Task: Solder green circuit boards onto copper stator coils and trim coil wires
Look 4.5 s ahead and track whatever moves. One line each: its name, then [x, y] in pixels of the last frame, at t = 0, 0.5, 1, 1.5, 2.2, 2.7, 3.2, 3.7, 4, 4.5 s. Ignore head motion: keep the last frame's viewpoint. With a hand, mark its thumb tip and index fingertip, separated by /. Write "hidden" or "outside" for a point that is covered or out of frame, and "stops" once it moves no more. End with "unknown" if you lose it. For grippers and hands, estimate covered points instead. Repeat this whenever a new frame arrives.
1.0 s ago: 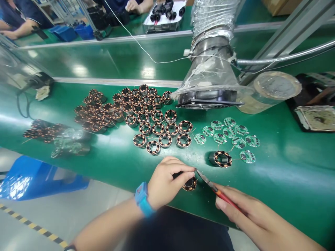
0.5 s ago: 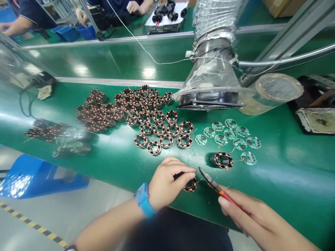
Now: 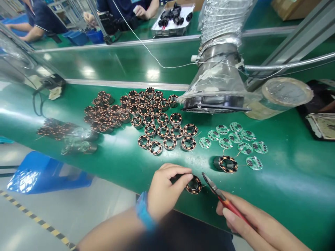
red-handled wire cutters: [220, 190] [218, 188] [217, 187] [220, 195] [229, 190] [242, 191] [256, 192] [271, 193] [228, 200] [228, 201]
copper stator coil: [193, 184] [194, 185] [194, 186] [196, 189] [195, 188] [213, 183] [232, 178] [254, 172] stops
copper stator coil: [188, 144] [188, 144] [188, 144] [188, 144] [188, 144] [189, 143] [191, 187] [192, 183] stops
left hand: [191, 176]/[193, 173] [191, 173]/[196, 171] [191, 174]/[196, 172] [195, 176]/[199, 174] [195, 182]/[194, 166] [189, 155]/[191, 148] [192, 199]/[181, 177] [212, 204]/[207, 181] [212, 196]/[211, 180] [212, 196]/[209, 183]

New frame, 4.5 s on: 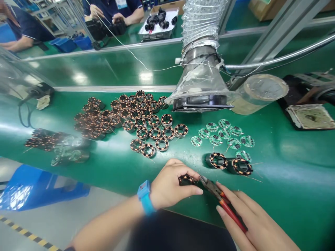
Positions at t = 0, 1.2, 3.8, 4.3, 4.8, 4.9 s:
red-handled wire cutters: [220, 197] [216, 187] hidden hidden [208, 190] [208, 190]
copper stator coil: [187, 181] [187, 184] [213, 168] stops
copper stator coil: [148, 150] [148, 150] [149, 156] [175, 186] stops
left hand: [204, 194]/[201, 181] [195, 175]/[197, 168] [144, 164]/[150, 159] [174, 179]/[174, 172] [185, 177]/[188, 180] [184, 175]/[188, 179]
right hand: [221, 208]/[214, 186] [218, 198]/[208, 177] unknown

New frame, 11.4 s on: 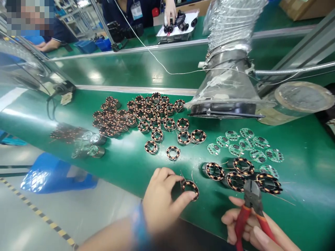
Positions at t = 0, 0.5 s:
left hand: [192, 191]/[185, 179] [206, 191]/[211, 183]

